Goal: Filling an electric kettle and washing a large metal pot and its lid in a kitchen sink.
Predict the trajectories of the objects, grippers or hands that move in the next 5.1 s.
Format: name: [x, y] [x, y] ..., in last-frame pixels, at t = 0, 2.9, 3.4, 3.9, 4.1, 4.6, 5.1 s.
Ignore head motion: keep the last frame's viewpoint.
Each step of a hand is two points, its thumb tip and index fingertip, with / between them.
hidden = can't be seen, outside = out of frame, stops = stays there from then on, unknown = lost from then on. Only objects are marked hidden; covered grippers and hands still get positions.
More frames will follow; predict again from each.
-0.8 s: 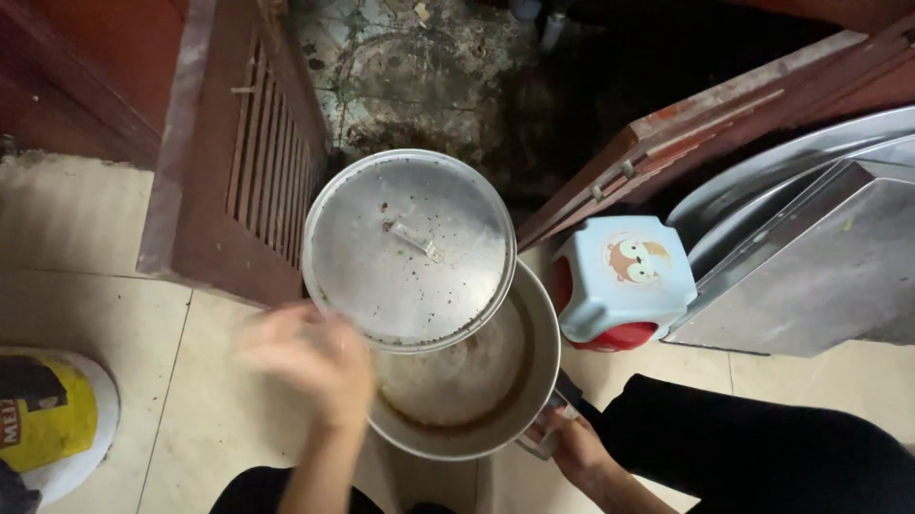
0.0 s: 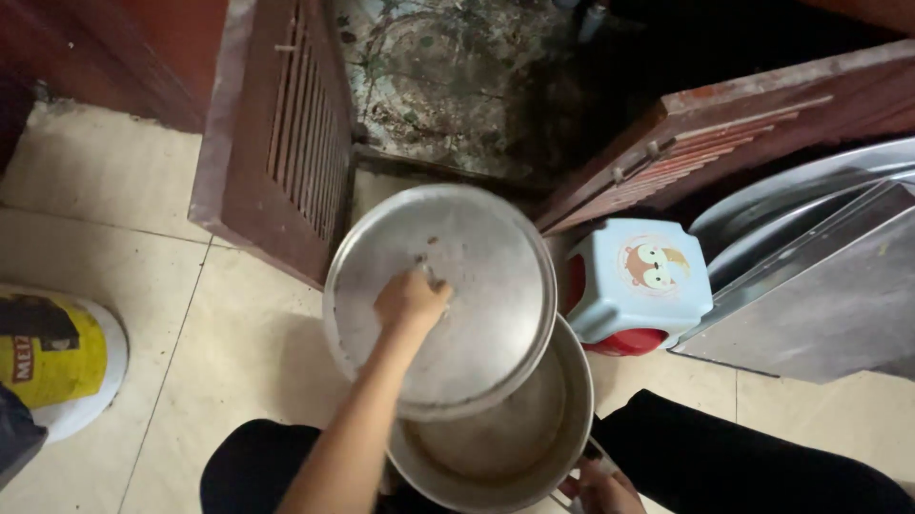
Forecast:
large aluminium pot: [493, 421] outside outside outside stops
round aluminium pot lid: [440, 297] hidden hidden hidden hidden hidden outside

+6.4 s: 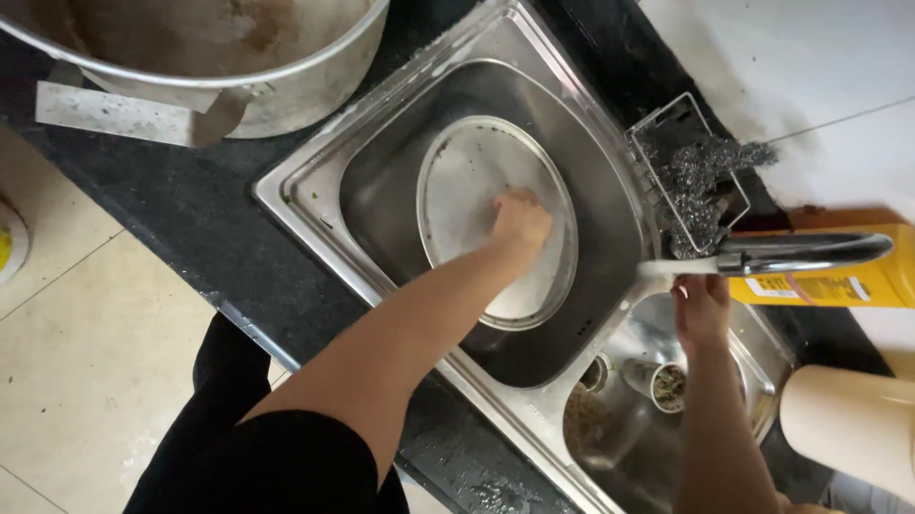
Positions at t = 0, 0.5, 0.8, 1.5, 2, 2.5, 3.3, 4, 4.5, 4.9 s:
round aluminium pot lid: [496, 223] [486, 198] [497, 211] [505, 250] [561, 261] [579, 249] [501, 253] [482, 255] [492, 254] [497, 253]
steel wool scrubber: [695, 183] [695, 183] [695, 183] [695, 183] [695, 183] [695, 183] [722, 209] [483, 193] [483, 202] [483, 204]
left hand: [525, 222]/[520, 217] [489, 202]/[486, 209] [482, 202]/[484, 198] [466, 232]/[450, 213] [606, 263]/[585, 233] [630, 229]/[627, 210] [483, 229]/[469, 219] [454, 211]/[454, 197] [465, 214]/[466, 193] [469, 218]/[468, 197]
right hand: [692, 271]/[702, 274] [545, 284]/[541, 293] [544, 288]/[547, 291] [550, 337]/[539, 340] [652, 265]/[629, 230] [675, 266]/[684, 249] [705, 199]/[732, 186] [485, 178]/[496, 165] [490, 181]/[497, 161] [501, 187]/[506, 165]

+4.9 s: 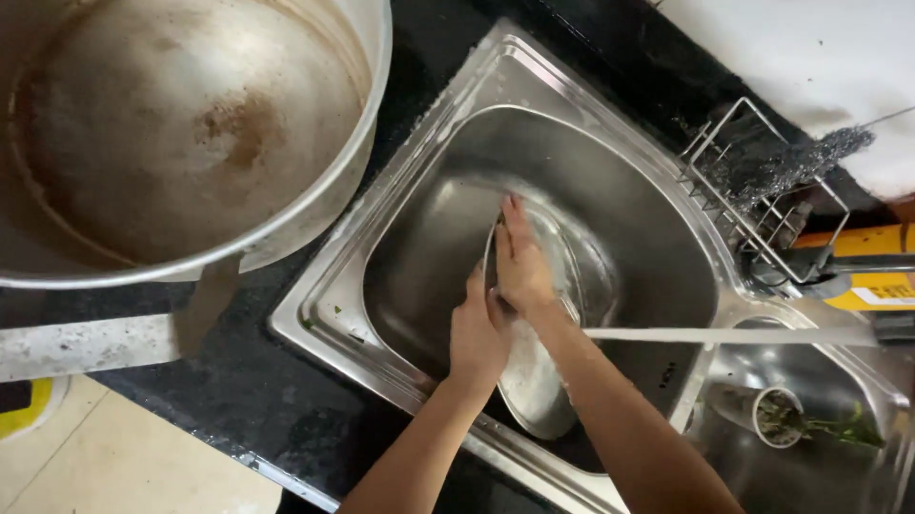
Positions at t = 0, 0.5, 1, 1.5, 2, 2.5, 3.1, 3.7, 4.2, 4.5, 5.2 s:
round aluminium pot lid: [535, 328] [547, 336] [543, 321] [535, 310] [536, 311] [548, 317] [542, 303] [544, 300] [538, 303] [532, 314] [529, 310]
steel wool scrubber: [502, 250] [521, 249] [599, 251] [598, 294] [512, 279] [578, 229] [534, 222] [523, 253] [602, 291] [569, 307] [507, 252]
left hand: [493, 294]/[486, 266] [504, 297]/[495, 273] [498, 325]/[492, 290] [489, 274]/[478, 261] [497, 246]/[496, 266] [505, 266]/[498, 285] [501, 266]/[497, 281] [502, 269]/[497, 279] [489, 266]/[488, 275] [506, 358]/[480, 334] [484, 248]/[487, 256]
right hand: [518, 228]/[518, 202] [519, 229]/[527, 205] [609, 256]/[613, 236] [632, 284]/[625, 292] [508, 271]/[513, 243] [569, 218]/[572, 216] [533, 214]/[531, 206] [518, 237]/[523, 225] [610, 306]/[613, 307] [553, 295]/[566, 302] [507, 248]/[510, 241]

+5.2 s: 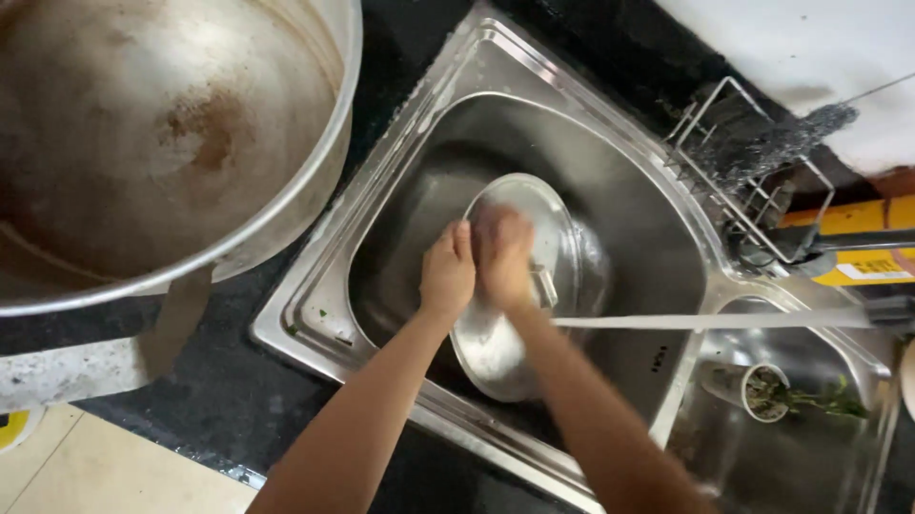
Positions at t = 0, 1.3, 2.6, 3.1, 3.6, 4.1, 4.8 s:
round aluminium pot lid: [515, 286] [516, 293] [523, 266] [522, 267] [522, 271] [519, 281] [519, 285]
steel wool scrubber: [489, 228] [585, 290] [528, 293] [525, 275] [543, 237] [512, 259] [503, 251]
left hand: [465, 224]/[469, 233] [470, 230]/[471, 237] [473, 235]/[471, 223] [472, 237]/[471, 225] [477, 238]/[476, 226] [469, 234]/[465, 225] [475, 243]/[470, 234]
right hand: [489, 225]/[492, 217] [573, 278]/[584, 277] [535, 299]/[540, 276] [526, 286]/[530, 267] [548, 237]/[548, 232] [512, 263]/[518, 238] [567, 307]/[575, 298]

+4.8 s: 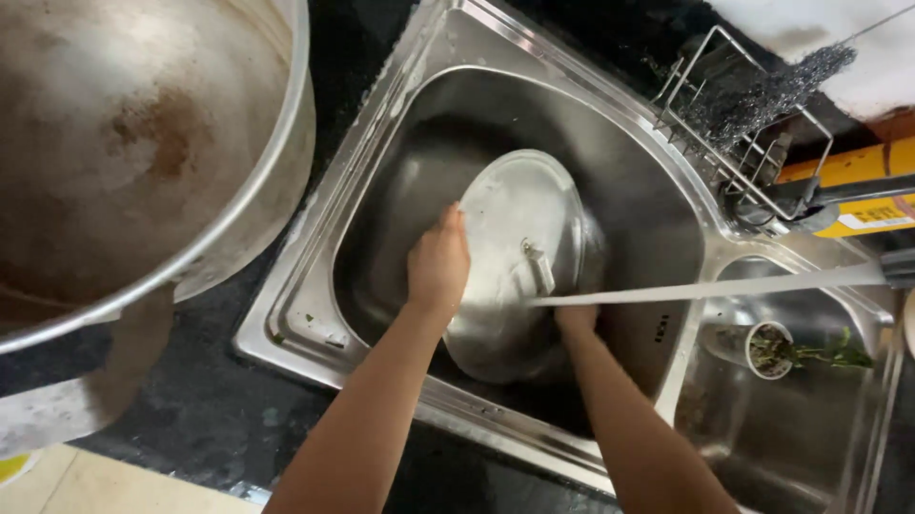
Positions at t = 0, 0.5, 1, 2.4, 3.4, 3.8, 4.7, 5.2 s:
round aluminium pot lid: [513, 264] [511, 261] [517, 263] [537, 253] [483, 247] [601, 232] [636, 276] [609, 383]
steel wool scrubber: [494, 230] [489, 225] hidden [546, 259] [549, 249] [673, 378] [790, 415] [730, 327]
left hand: [462, 224]/[457, 215] [464, 218]/[460, 212] [459, 215]/[457, 210] [487, 255]/[476, 240] [425, 192]/[421, 201] [595, 270]/[584, 229] [735, 275]/[698, 259] [670, 345]/[661, 351]
right hand: [568, 281]/[576, 272] [490, 245]/[498, 231] [560, 295]/[562, 292] [541, 276]/[543, 274] [549, 246]/[551, 240] [672, 376]/[677, 350] [816, 442]/[822, 414] [788, 333]/[785, 301]

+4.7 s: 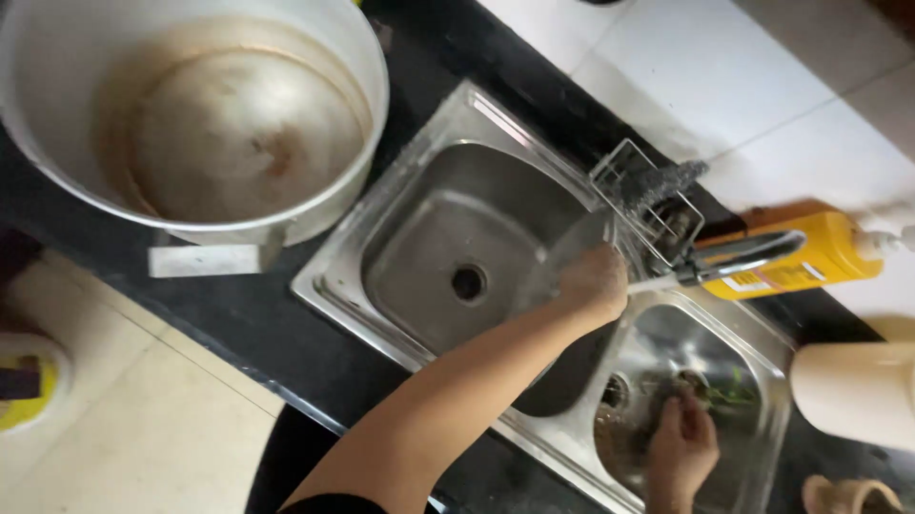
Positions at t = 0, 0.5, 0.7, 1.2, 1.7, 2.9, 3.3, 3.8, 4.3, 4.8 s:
round aluminium pot lid: [565, 278] [532, 330] [538, 311] [516, 272] [494, 295] [515, 307] [541, 346] [541, 276] [512, 201] [496, 218]
steel wool scrubber: [669, 400] [628, 327] [597, 310] [522, 271] [532, 307] [662, 200] stops
left hand: [623, 281]/[604, 272] [569, 307]/[566, 314] [575, 299]/[586, 256] [514, 254]/[522, 256] [474, 240]/[471, 253] [461, 269]/[441, 259] [465, 277]/[449, 286] [475, 211]/[469, 208] [483, 225]/[483, 207] [445, 229]/[425, 218]
right hand: [672, 405]/[680, 388] [649, 318]/[652, 302] [576, 322]/[572, 311] [511, 282]/[534, 254] [525, 300]/[535, 298] [603, 265]/[613, 235] [638, 334]/[640, 341] [632, 316]/[627, 322] [574, 246]/[562, 243] [681, 260]/[676, 255]

